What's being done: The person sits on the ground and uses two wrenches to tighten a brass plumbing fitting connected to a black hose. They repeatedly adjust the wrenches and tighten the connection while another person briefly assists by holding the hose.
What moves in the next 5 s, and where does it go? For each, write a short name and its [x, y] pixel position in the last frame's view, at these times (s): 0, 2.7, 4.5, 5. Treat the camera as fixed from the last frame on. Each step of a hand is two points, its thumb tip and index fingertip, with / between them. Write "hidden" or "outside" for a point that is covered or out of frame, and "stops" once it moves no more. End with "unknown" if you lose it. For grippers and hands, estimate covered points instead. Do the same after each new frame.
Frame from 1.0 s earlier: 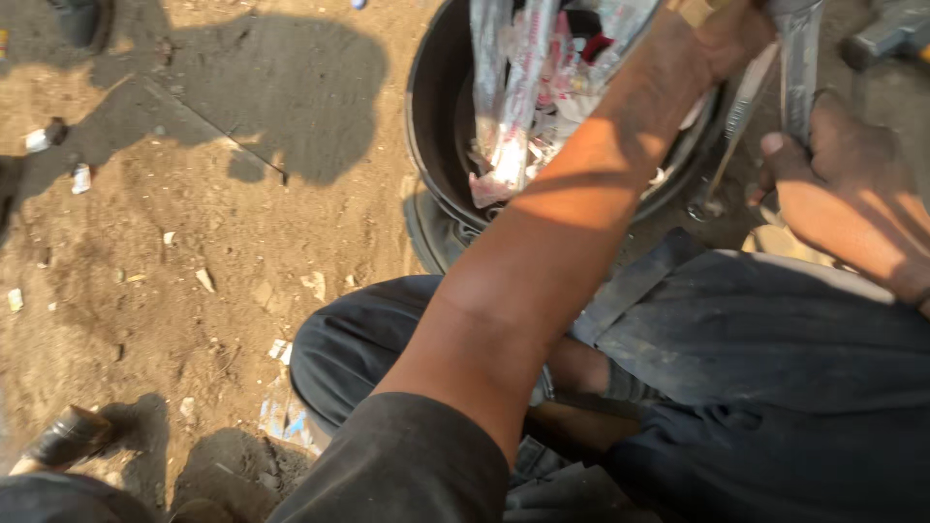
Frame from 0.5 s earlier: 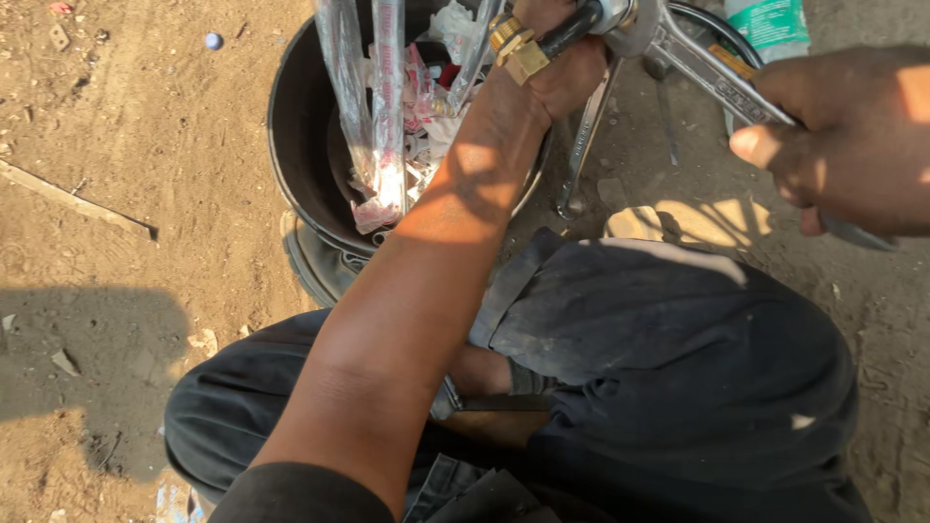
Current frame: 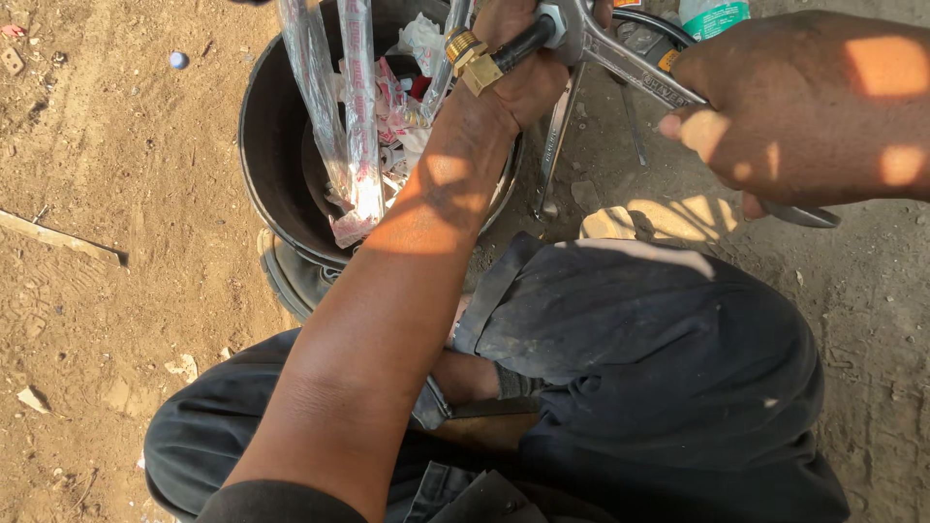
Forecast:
short black hose with brass fitting: [523, 44] hidden [485, 44] hidden
silver open-ended wrench: [686, 105] [554, 97] [650, 133] [621, 131]
right hand: [665, 136]/[706, 131] [543, 130]/[559, 124] [656, 166]/[698, 175] [610, 171]/[636, 151]

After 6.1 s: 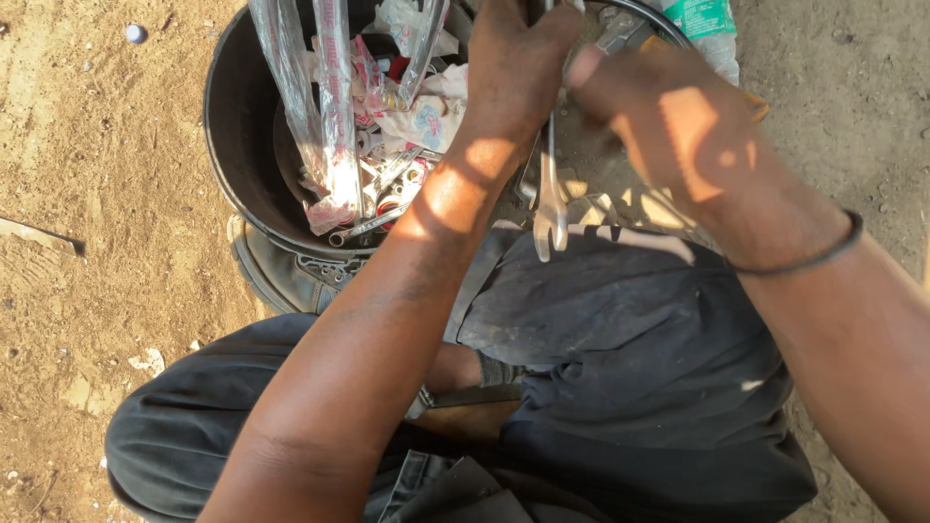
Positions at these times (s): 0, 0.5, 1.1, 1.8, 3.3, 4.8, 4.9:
short black hose with brass fitting: hidden hidden [599, 4] [599, 10] [470, 18] stops
silver open-ended wrench: [549, 138] [507, 143] [511, 150] [516, 158] [497, 239] [490, 177] [491, 176]
long steel ring wrench: [529, 160] [537, 164] [546, 169] [548, 147] [543, 166] [543, 152] [544, 151]
left hand: [574, 14]/[568, 20] [572, 20]/[561, 8] [579, 49]/[567, 29] [581, 38]/[579, 14] [535, 48]/[530, 1] [537, 74]/[540, 41] [534, 65]/[533, 26]

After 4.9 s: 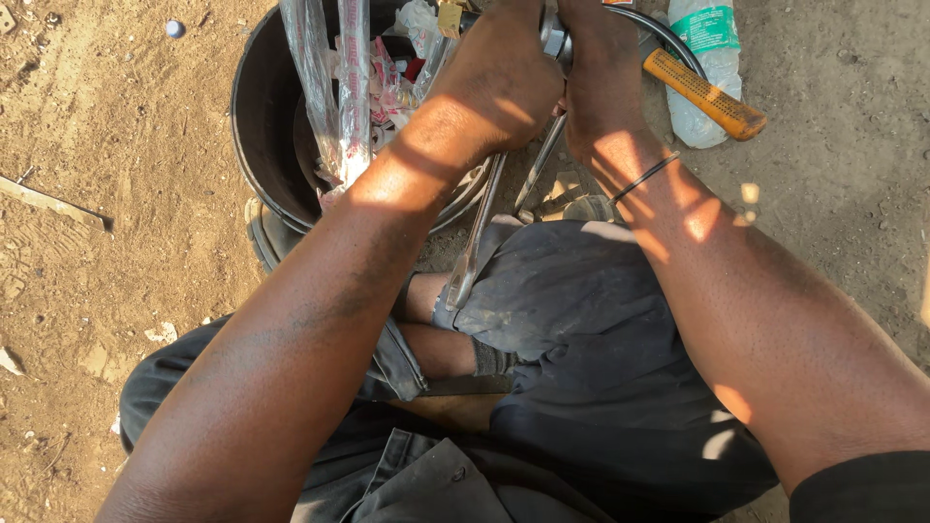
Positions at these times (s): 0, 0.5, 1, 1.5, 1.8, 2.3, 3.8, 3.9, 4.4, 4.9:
short black hose with brass fitting: [474, 20] [485, 26] [482, 28] [480, 22] [477, 25] [480, 34] [536, 14] [550, 15] [536, 20] [549, 23]
silver open-ended wrench: [496, 174] [476, 187] [473, 196] [476, 175] [480, 173] [488, 183] [518, 109] [523, 109] [525, 115] [536, 127]
long steel ring wrench: [545, 151] [544, 157] [541, 157] [546, 156] [545, 158] [549, 154] [557, 150] [561, 151] [563, 153] [569, 149]
left hand: [541, 70]/[542, 34] [532, 77]/outside [531, 80]/[521, 12] [533, 67]/[530, 32] [536, 73]/[538, 27] [545, 77]/[525, 41] [498, 174]/[493, 147] [500, 173]/[498, 146] [498, 183]/[493, 165] [513, 185]/[506, 163]
right hand: outside/[552, 31] outside/[547, 48] [544, 28]/[541, 18] [567, 9]/[551, 37] outside/[548, 56] [585, 6]/[560, 46] outside/[576, 43] outside/[574, 49] outside/[564, 46] outside/[566, 29]

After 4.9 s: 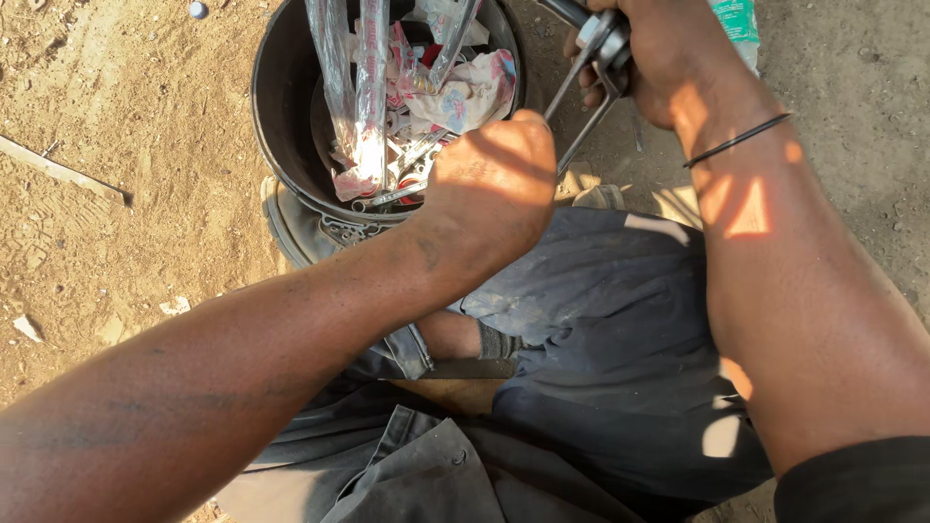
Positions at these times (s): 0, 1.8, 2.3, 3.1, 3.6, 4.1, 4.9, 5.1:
short black hose with brass fitting: [567, 10] hidden hidden [633, 19] outside [583, 7] [529, 33] [531, 32]
silver open-ended wrench: [549, 113] [579, 120] [594, 120] [606, 126] [547, 124] [568, 130] [526, 139] [532, 145]
long steel ring wrench: [581, 137] [606, 126] [620, 117] [625, 130] [580, 125] [598, 130] [569, 145] [568, 146]
left hand: [524, 171]/[518, 148] [561, 174]/[550, 158] [575, 166]/[571, 155] [593, 171]/[580, 159] [530, 177]/[532, 166] [559, 167]/[557, 165] [527, 188]/[524, 171] [522, 200]/[509, 200]

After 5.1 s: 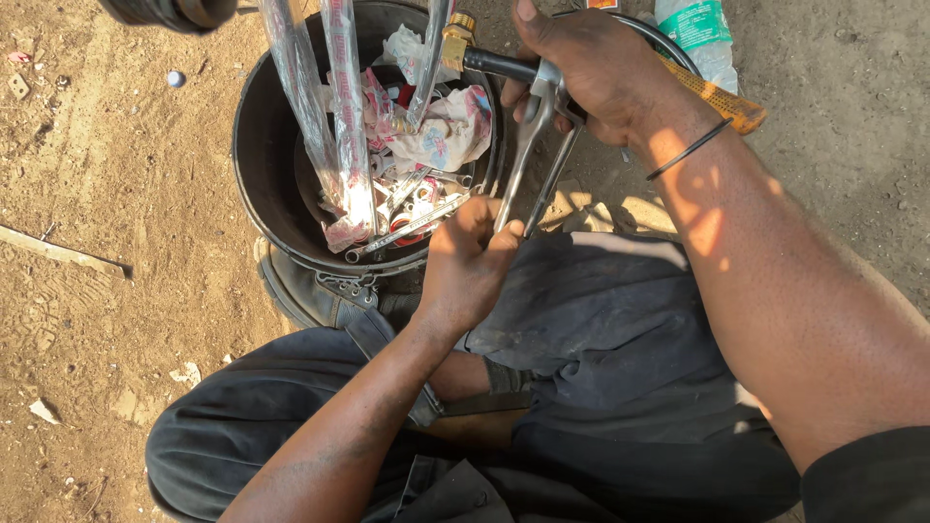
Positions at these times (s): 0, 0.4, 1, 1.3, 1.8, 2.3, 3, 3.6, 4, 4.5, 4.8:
short black hose with brass fitting: [503, 65] [536, 43] [519, 57] [512, 57] [513, 50] [509, 52] [547, 7] [535, 25] outside outside outside
silver open-ended wrench: [519, 171] [475, 91] [460, 78] [462, 110] [603, 153] [618, 156] [608, 129] [555, 132] [562, 84] [534, 73] [556, 69]
long steel ring wrench: [555, 171] [538, 163] [503, 210] [503, 217] [492, 187] [491, 184] [516, 167] [500, 176] [521, 128] [507, 127] [523, 132]
left hand: [517, 227]/[503, 228] [499, 119]/[499, 123] [464, 63]/[497, 73] [446, 53]/[486, 74] [456, 32]/[496, 51] [458, 38]/[492, 49] outside/[525, 10] [514, 26]/[505, 51] outside outside/[506, 1] unknown
right hand: [526, 12]/[520, 98] [534, 31]/[525, 57] [485, 128]/[486, 113] [481, 168]/[497, 120] [637, 192]/[648, 192] [617, 197]/[672, 172] [624, 156]/[620, 182] [563, 166]/[579, 162] [569, 123]/[579, 112] [538, 103]/[555, 101] [547, 107]/[564, 108]

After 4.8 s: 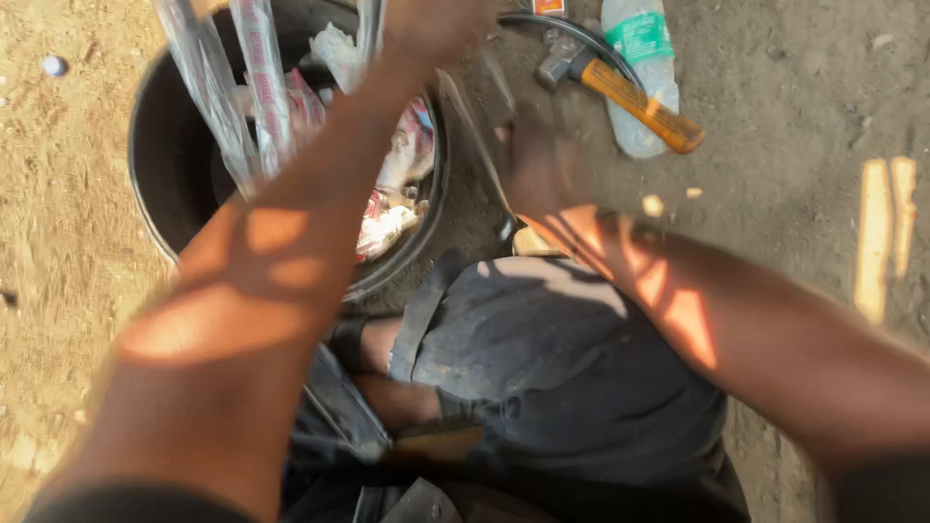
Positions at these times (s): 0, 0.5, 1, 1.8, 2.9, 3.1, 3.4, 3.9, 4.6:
short black hose with brass fitting: outside outside [501, 16] [479, 87] [400, 207] [428, 244] [421, 233] [384, 201] [355, 203]
silver open-ended wrench: [501, 84] [525, 127] [542, 158] [541, 184] stops
long steel ring wrench: [470, 139] [502, 156] [481, 164] [445, 207] hidden hidden hidden hidden hidden
right hand: [494, 117]/[511, 118] [494, 88]/[513, 103] [532, 158]/[545, 143] [504, 57]/[508, 65] [400, 236]/[383, 189] [387, 185]/[376, 200] [404, 210]/[374, 183] [384, 234]/[369, 183] [356, 241]/[354, 191]

